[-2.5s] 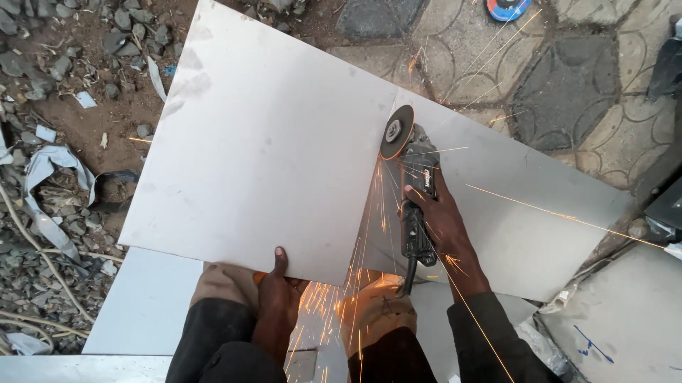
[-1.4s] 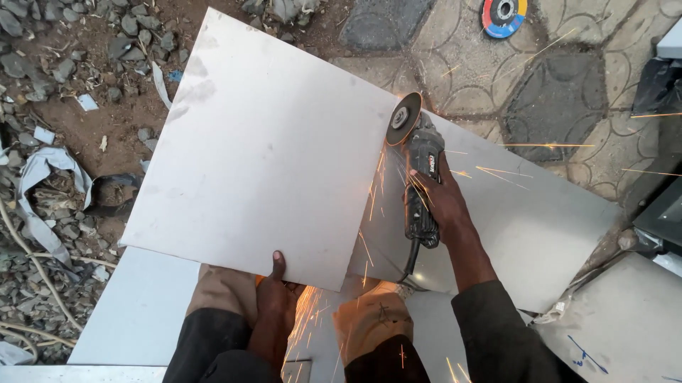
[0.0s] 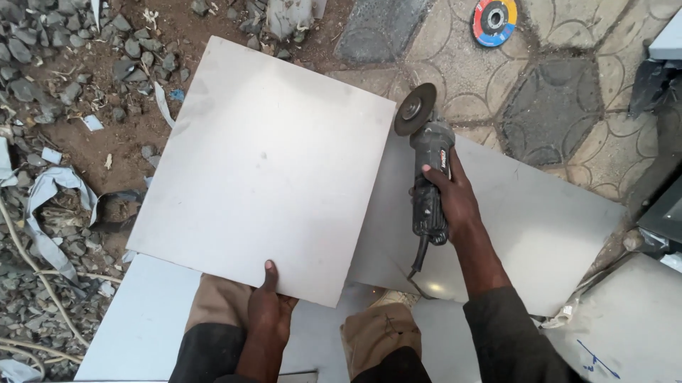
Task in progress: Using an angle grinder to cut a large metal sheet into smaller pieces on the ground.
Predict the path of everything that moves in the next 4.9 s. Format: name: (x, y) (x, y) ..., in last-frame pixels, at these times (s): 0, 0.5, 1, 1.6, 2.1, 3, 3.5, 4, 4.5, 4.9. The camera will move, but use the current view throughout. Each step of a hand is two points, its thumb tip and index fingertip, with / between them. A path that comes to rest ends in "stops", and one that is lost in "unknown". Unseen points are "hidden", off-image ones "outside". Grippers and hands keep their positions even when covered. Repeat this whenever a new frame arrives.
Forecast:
angle grinder: (429, 167) (493, 255) (535, 299) (544, 374) outside (475, 362) (479, 362) (480, 357) stops
square metal sheet piece: (266, 172) (262, 148) (287, 258) stops
long rectangular metal sheet: (496, 229) (496, 229) (510, 269) (512, 281) (470, 262) (461, 265) stops
left hand: (264, 252)/(273, 256) (304, 260)/(294, 260) (378, 277)/(370, 281) (350, 272)/(343, 265) (346, 277)/(324, 274) (396, 265)/(389, 268) (398, 262)/(386, 263) (395, 265)/(385, 270) stops
right hand: (427, 168)/(449, 151) (495, 260)/(512, 239) (541, 310)/(549, 283) outside/(551, 346) outside/(492, 353) (476, 374)/(480, 337) (470, 373)/(479, 335) (473, 365)/(483, 333) (472, 364)/(476, 329) (472, 360)/(481, 325)

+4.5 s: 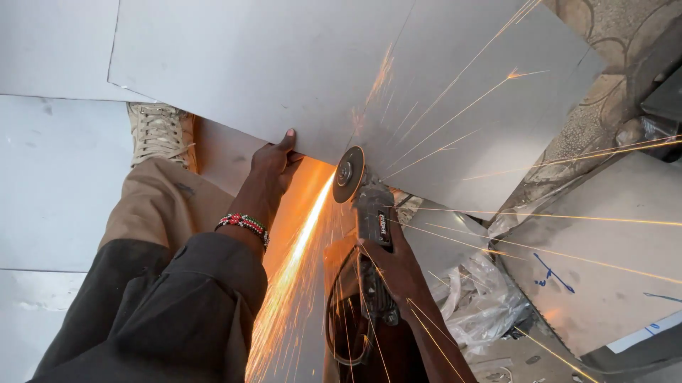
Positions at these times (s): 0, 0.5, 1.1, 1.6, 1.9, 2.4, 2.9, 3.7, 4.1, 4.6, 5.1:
angle grinder: (374, 230) (374, 223) (374, 217) (375, 206) (377, 200) (356, 237) (360, 225) (366, 211) (376, 203) (381, 188) (375, 197)
long rectangular metal sheet: (343, 64) (339, 59) (333, 61) (332, 57) (331, 59) (320, 57) (320, 50) (324, 47) (330, 49) (325, 45) (323, 44)
right hand: (350, 231)/(378, 196) (352, 225)/(385, 190) (343, 209)/(379, 181) (350, 204)/(390, 177) (353, 202)/(395, 177) (344, 239)/(360, 204) (341, 226)/(372, 195) (343, 210)/(384, 184) (350, 196)/(390, 168) (354, 182)/(399, 156) (348, 194)/(393, 167)

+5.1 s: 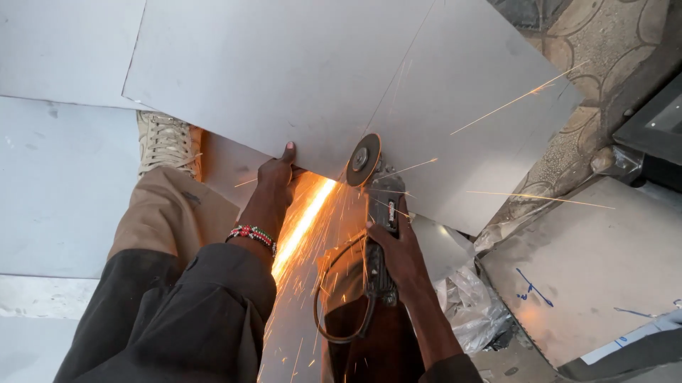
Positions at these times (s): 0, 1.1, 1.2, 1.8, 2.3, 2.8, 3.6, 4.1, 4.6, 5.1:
angle grinder: (382, 216) (397, 211) (398, 209) (394, 209) (385, 212) (391, 203) (387, 202) (384, 204) (390, 191) (391, 189)
long rectangular metal sheet: (343, 78) (330, 74) (330, 72) (328, 76) (325, 87) stops
left hand: (293, 138)/(294, 155) (276, 142)/(290, 159) (276, 141)/(289, 159) (275, 145)/(289, 163) (267, 156)/(278, 172) stops
right hand: (358, 213)/(397, 188) (369, 209)/(406, 182) (371, 209)/(410, 181) (367, 211)/(405, 183) (363, 207)/(400, 182) (361, 201)/(401, 174) (365, 205)/(402, 180) (360, 206)/(396, 179) (359, 194)/(397, 167) (373, 180)/(407, 155)

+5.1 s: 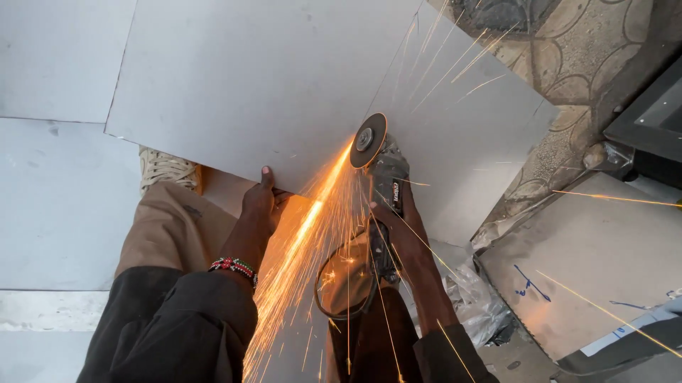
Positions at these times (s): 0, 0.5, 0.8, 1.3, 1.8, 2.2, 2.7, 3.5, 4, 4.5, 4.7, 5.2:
angle grinder: (386, 197) (390, 189) (390, 183) (376, 210) (388, 192) (382, 198) (380, 191) (394, 172) (399, 162) (405, 149) (397, 168) (397, 169)
right hand: (368, 190)/(400, 163) (359, 192)/(391, 165) (368, 185)/(406, 162) (352, 210)/(390, 183) (359, 194)/(400, 168) (355, 200)/(395, 173) (353, 192)/(392, 166) (375, 172)/(410, 150) (382, 166)/(417, 144) (381, 152)/(419, 130) (367, 173)/(406, 148) (374, 171)/(410, 148)

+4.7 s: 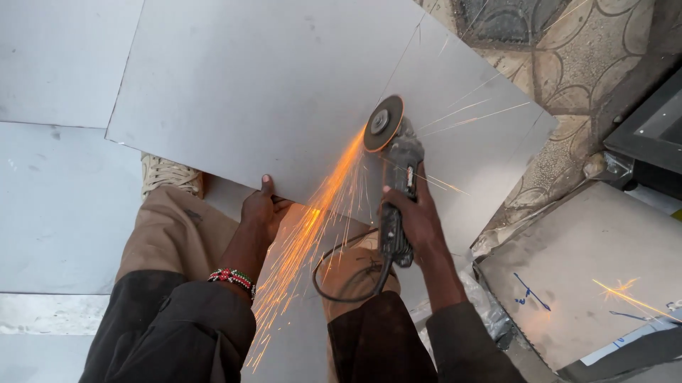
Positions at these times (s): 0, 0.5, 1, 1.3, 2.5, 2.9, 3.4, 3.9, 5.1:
angle grinder: (399, 180) (398, 180) (409, 162) (414, 153) (404, 168) (409, 155) (427, 135) (434, 143) (451, 97)
left hand: (266, 176)/(275, 186) (266, 175)/(278, 189) (266, 176)/(279, 191) (265, 176)/(278, 191) (265, 176)/(277, 192) (265, 179)/(276, 195) (266, 179)/(279, 198) (268, 184)/(282, 201) (269, 183)/(284, 201)
right hand: (369, 185)/(408, 159) (376, 182)/(412, 159) (386, 164)/(421, 141) (399, 161)/(429, 136) (386, 167)/(424, 147) (386, 153)/(421, 129) (406, 134)/(440, 116) (409, 142)/(445, 117) (433, 96)/(467, 80)

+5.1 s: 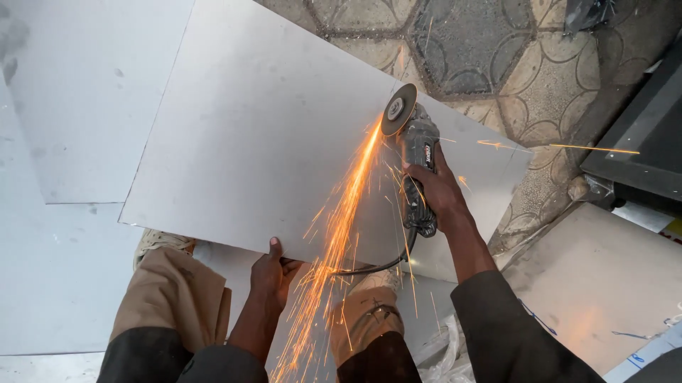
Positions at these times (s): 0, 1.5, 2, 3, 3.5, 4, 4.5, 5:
angle grinder: (418, 159) (427, 126) (402, 197) (400, 184) (398, 178) (407, 165) (411, 154) (419, 169)
left hand: (273, 238)/(287, 252) (274, 239)/(289, 252) (273, 240)/(289, 254) (269, 242)/(283, 255) (269, 244)/(284, 257) (269, 245)/(283, 259) (290, 260)/(281, 256) (318, 73)/(324, 46)
right hand: (400, 162)/(431, 142) (417, 130)/(440, 104) (370, 201)/(406, 173) (371, 190)/(407, 164) (376, 186)/(405, 159) (391, 169)/(423, 148) (383, 158)/(418, 133) (411, 177)/(436, 151)

